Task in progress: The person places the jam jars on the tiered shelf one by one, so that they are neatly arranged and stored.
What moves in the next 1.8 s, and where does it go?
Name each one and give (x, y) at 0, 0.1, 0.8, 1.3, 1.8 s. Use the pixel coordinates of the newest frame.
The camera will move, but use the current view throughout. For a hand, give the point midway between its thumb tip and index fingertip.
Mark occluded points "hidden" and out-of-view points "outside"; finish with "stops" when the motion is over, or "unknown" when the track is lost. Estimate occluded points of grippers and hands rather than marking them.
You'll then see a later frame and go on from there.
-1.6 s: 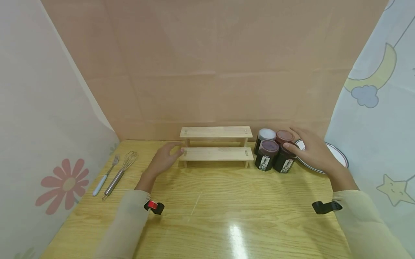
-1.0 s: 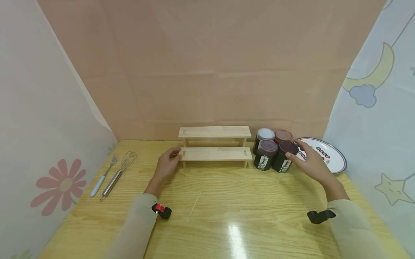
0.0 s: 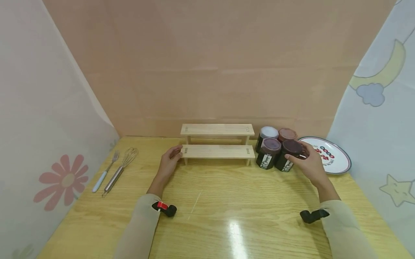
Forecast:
jam jar with dark maroon lid: (288, 155) (288, 155) (292, 156) (299, 148) (299, 136)
right hand: (297, 149) (297, 149) (301, 149) (309, 142) (310, 128)

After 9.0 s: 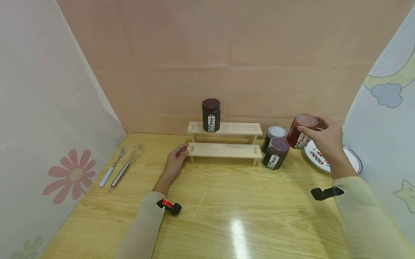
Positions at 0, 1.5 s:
red jam jar: (302, 132) (257, 120)
right hand: (311, 122) (265, 109)

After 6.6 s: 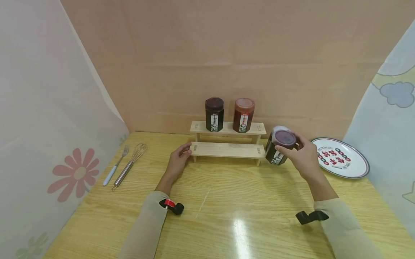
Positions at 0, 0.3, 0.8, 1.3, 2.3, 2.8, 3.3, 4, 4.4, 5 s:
jam jar with purple lid: (280, 147) (274, 145) (256, 143) (234, 141) (217, 141) (216, 141) stops
right hand: (288, 139) (280, 136) (259, 135) (236, 133) (218, 133) (217, 133) (222, 134) (221, 132) (221, 131) (245, 131)

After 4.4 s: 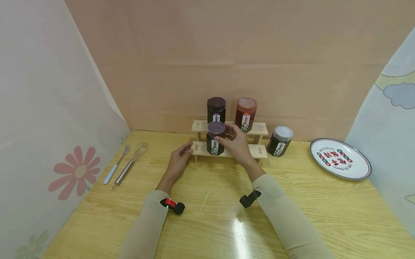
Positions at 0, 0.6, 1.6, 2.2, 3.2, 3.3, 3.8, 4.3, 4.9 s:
jam jar with white lid: (280, 141) (280, 141) (280, 141) (281, 142) (285, 144) (285, 144) (284, 141) (272, 142) (257, 143)
right hand: (222, 131) (247, 131) (295, 129) (290, 132) (293, 133) (293, 133) (292, 130) (280, 130) (264, 133)

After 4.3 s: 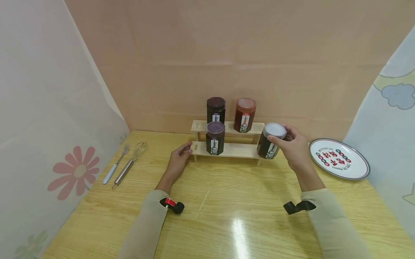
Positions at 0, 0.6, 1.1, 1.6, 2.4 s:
jam jar with white lid: (271, 141) (257, 143) (246, 143) stops
right hand: (279, 130) (263, 133) (252, 133) stops

